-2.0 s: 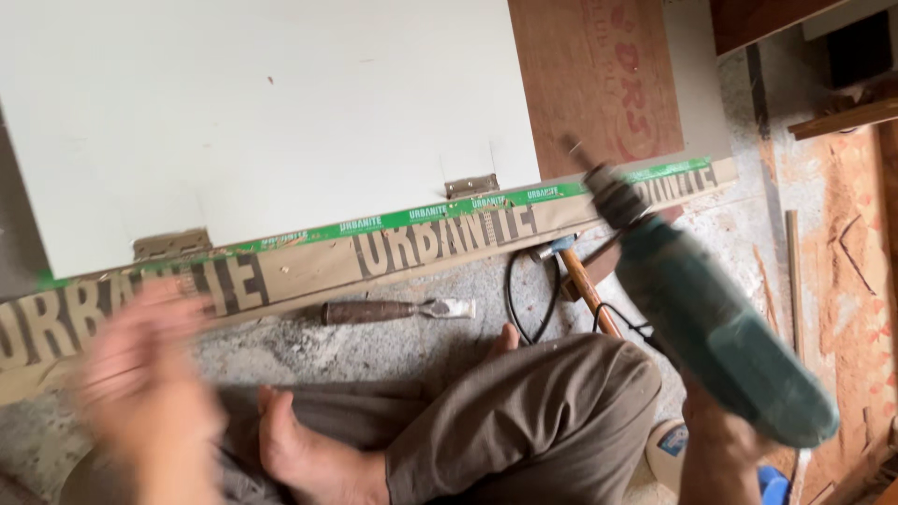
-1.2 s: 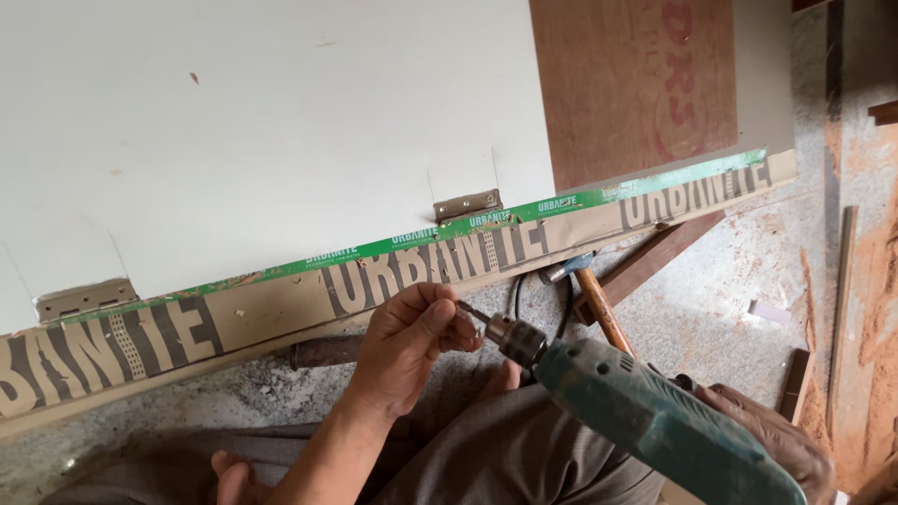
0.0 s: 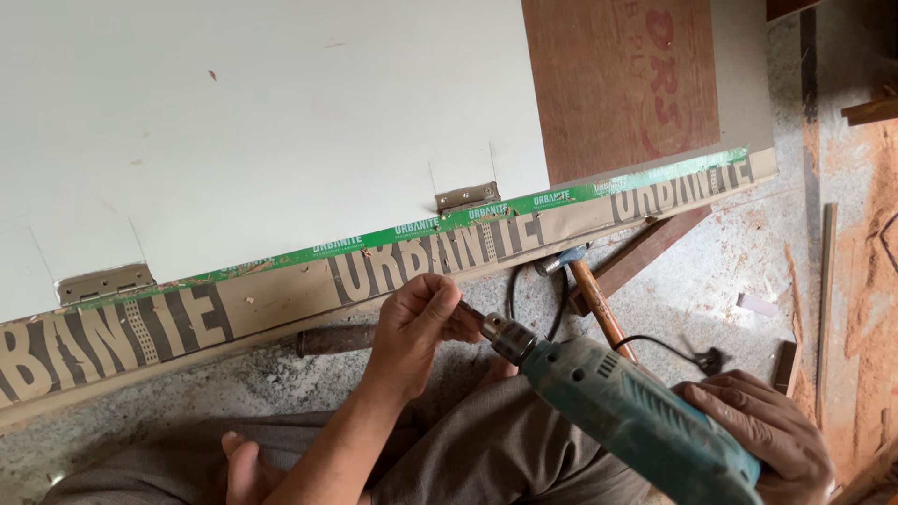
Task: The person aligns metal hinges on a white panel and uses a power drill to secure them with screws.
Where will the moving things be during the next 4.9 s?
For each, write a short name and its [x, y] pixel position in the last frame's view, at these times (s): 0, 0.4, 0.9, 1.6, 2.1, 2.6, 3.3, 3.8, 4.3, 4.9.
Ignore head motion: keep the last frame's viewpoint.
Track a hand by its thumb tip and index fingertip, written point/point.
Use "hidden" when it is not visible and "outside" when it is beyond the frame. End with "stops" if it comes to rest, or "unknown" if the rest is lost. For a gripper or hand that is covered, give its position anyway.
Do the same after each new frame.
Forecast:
teal power drill: [624, 410] [629, 408] [597, 216] [567, 185] [571, 189] [619, 181] [647, 197] [648, 185] [640, 177] [613, 195]
small dark screw: [459, 302] [459, 288] [466, 185] [457, 185] [458, 187] hidden hidden hidden hidden hidden
left hand: [449, 289]/[461, 303] [446, 278]/[459, 284] [462, 185]/[463, 192] [459, 185]/[460, 188] [461, 186]/[461, 188] [665, 212]/[689, 145] [626, 175]/[701, 152] [622, 158]/[585, 184] [616, 141]/[582, 175] [590, 181]/[638, 104]
right hand: [688, 434]/[692, 381] [692, 448]/[707, 384] [673, 271]/[680, 184] [629, 228]/[617, 151] [628, 226]/[614, 153] [631, 218]/[648, 181] [649, 215]/[639, 166] [647, 208]/[640, 145] [664, 196]/[674, 153] [614, 202]/[601, 160]

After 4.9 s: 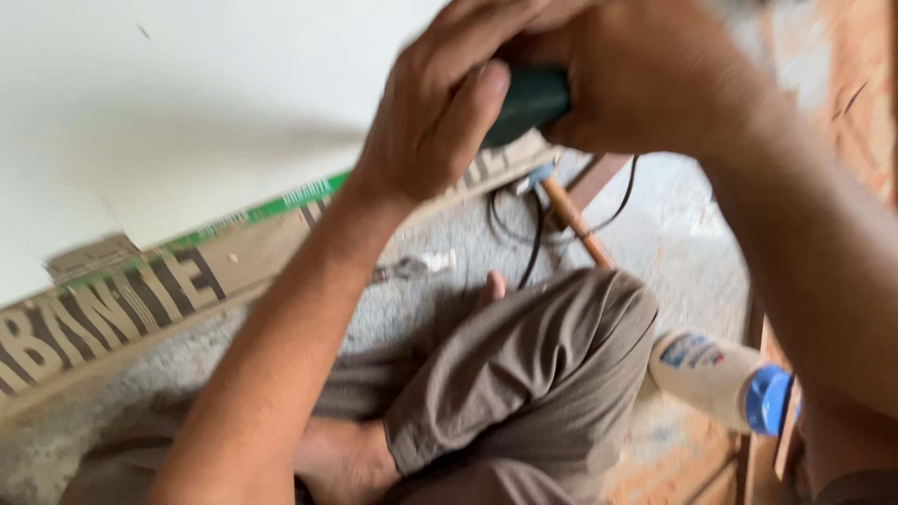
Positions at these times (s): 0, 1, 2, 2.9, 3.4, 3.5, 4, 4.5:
teal power drill: [522, 105] [625, 44] [631, 18] [654, 11] [660, 7] [660, 7] outside hidden
metal butt hinge: hidden [398, 135] [408, 128] [419, 135] [420, 131] [420, 133] [367, 159] [367, 159]
left hand: [482, 84]/[519, 6] [392, 174]/[367, 160] [420, 156]/[382, 146] [414, 159]/[399, 144] [412, 159]/[402, 152] [414, 162]/[402, 153] [312, 263]/[288, 232] outside
right hand: [534, 119]/[511, 78] [610, 106]/[630, 84] [595, 87]/[630, 65] [615, 90]/[650, 68] [617, 80]/[649, 65] [616, 81]/[649, 65] [615, 76]/[641, 58] [643, 247]/[670, 236]

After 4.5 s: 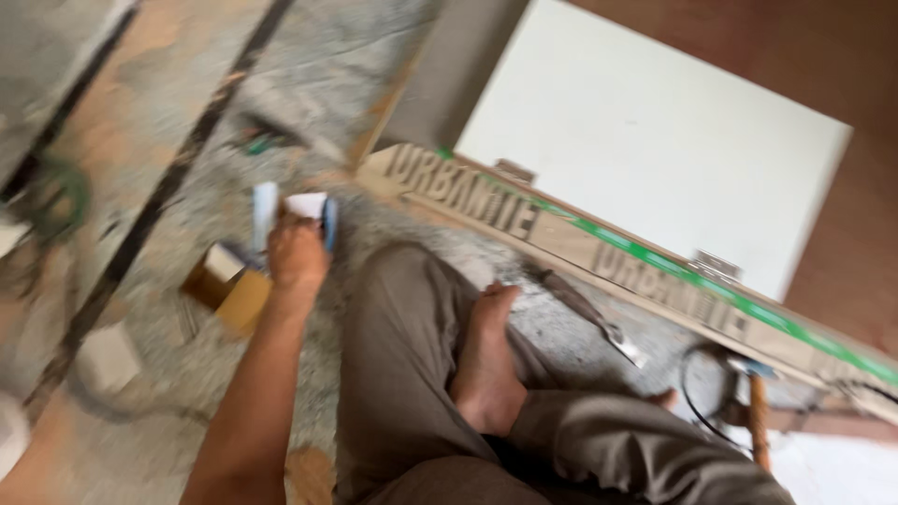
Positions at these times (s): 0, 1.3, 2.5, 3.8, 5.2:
teal power drill: hidden [673, 453] [772, 237] [767, 227] [785, 231]
small dark screw: hidden [598, 260] [664, 227] hidden hidden
left hand: [312, 226]/[309, 225] [580, 235]/[593, 225] [666, 229]/[667, 231] [737, 190]/[751, 185] [823, 215]/[848, 214]
right hand: [889, 394]/outside [681, 501]/[735, 478] [792, 283]/[824, 241] [791, 272]/[809, 228] [793, 266]/[811, 232]

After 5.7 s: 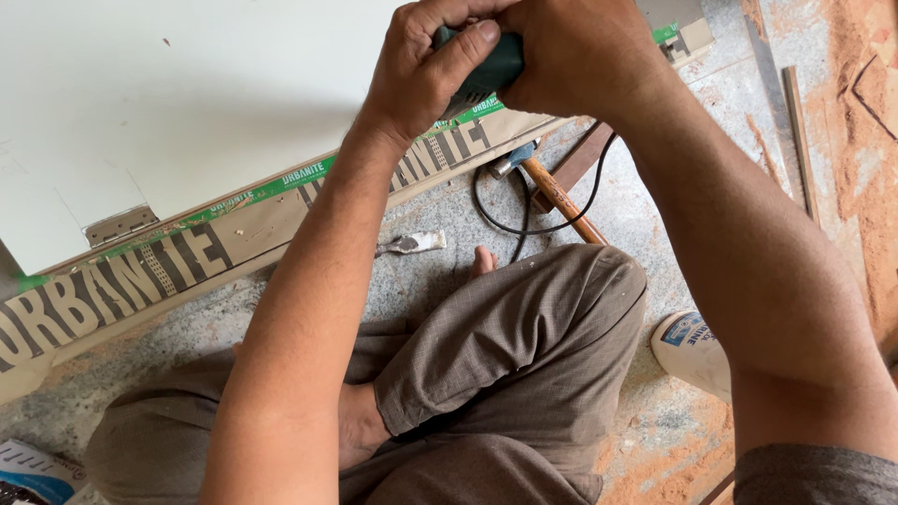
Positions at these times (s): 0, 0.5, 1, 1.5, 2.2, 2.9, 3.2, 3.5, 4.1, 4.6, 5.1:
teal power drill: [484, 67] [483, 40] [505, 62] [561, 102] [552, 119] [371, 279] [285, 342] [292, 343] [313, 347] stops
metal butt hinge: [121, 226] [121, 226] [121, 226] [121, 226] [121, 226] [109, 227] [108, 237] [103, 245] [82, 253] [92, 254] [101, 256]
metal butt hinge: [410, 123] [410, 123] [410, 123] [412, 110] [388, 131] stops
left hand: [492, 30]/[508, 11] [489, 9]/[487, 14] [411, 156]/[381, 104] [401, 137]/[380, 131] [335, 165]/[311, 147] [120, 239]/[92, 230] [142, 241]/[96, 240] [145, 252]/[82, 239] [66, 279]/[6, 282] [108, 274]/[75, 273] [132, 281]/[91, 271]

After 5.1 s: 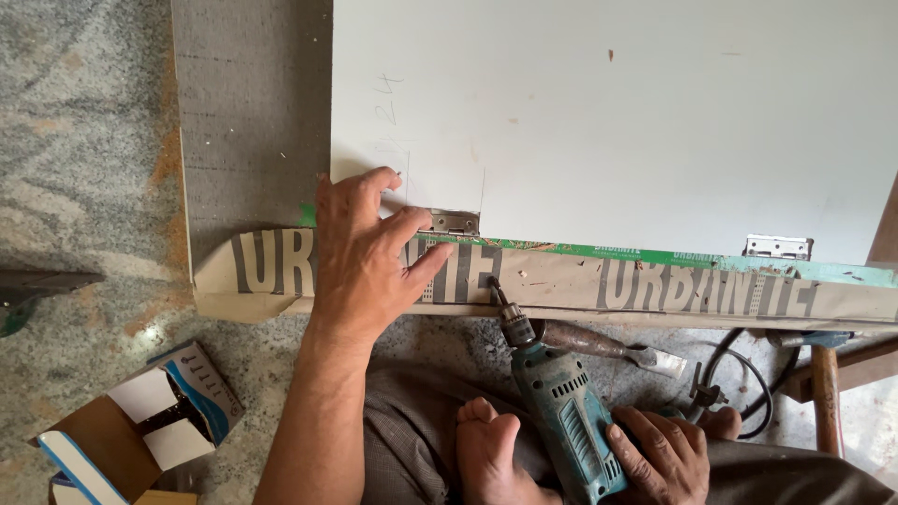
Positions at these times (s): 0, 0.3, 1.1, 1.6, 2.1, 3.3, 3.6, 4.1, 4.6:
teal power drill: [564, 414] [563, 417] [559, 419] [563, 419] [563, 419] [571, 414] [572, 417] [559, 401] [605, 452]
metal butt hinge: [445, 222] [449, 226] [446, 226] [453, 224] [450, 225] [449, 231] [451, 232] [397, 273] [397, 273]
left hand: [450, 256]/[424, 229] [448, 245]/[417, 231] [454, 249]/[418, 231] [449, 246]/[431, 219] [445, 240]/[430, 222] [441, 241]/[422, 209] [443, 233]/[420, 210] [402, 236]/[387, 216] [174, 364]/[124, 340]
right hand: [604, 465]/[612, 422] [602, 464]/[611, 421] [590, 474]/[607, 422] [597, 461]/[609, 421] [603, 454]/[609, 418] [604, 462]/[617, 416] [606, 461]/[620, 418] [606, 452]/[609, 403] [617, 497]/[660, 478]

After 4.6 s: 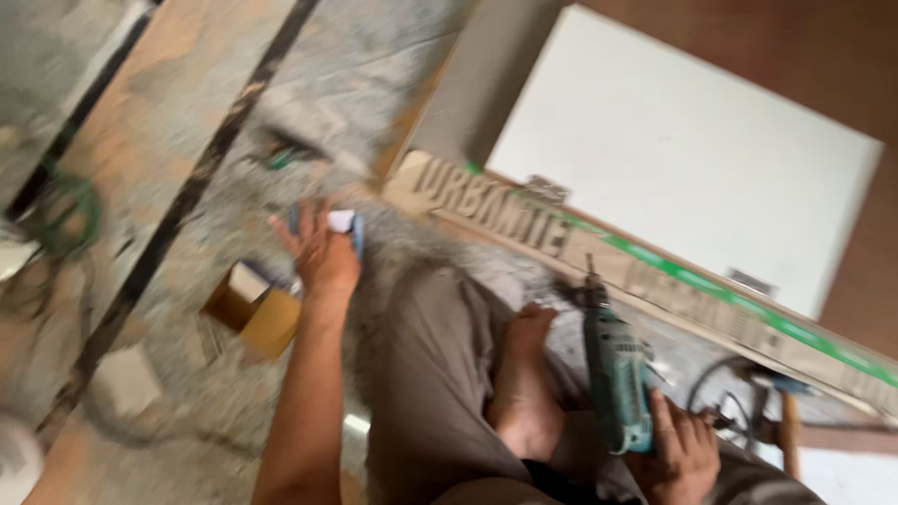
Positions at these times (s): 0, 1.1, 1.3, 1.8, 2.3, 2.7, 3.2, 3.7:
teal power drill: [617, 376] [597, 452] [596, 451] [593, 444] [596, 442] [615, 381] [622, 142] [619, 144]
small dark screw: hidden [502, 295] [493, 297] [484, 289] [491, 291] [532, 274] [561, 174] [558, 177]
left hand: [340, 241]/[329, 211] [491, 295]/[481, 286] [491, 304]/[481, 289] [481, 290]/[491, 282] [487, 292]/[496, 283] [517, 264]/[530, 266] [561, 175]/[559, 175] [557, 179]/[556, 181]
right hand: [621, 429]/[657, 387] [647, 496]/[662, 463] [647, 503]/[657, 466] [634, 489]/[649, 450] [621, 499]/[653, 447] [654, 431]/[677, 372] [652, 176]/[652, 128] [648, 178]/[647, 132]

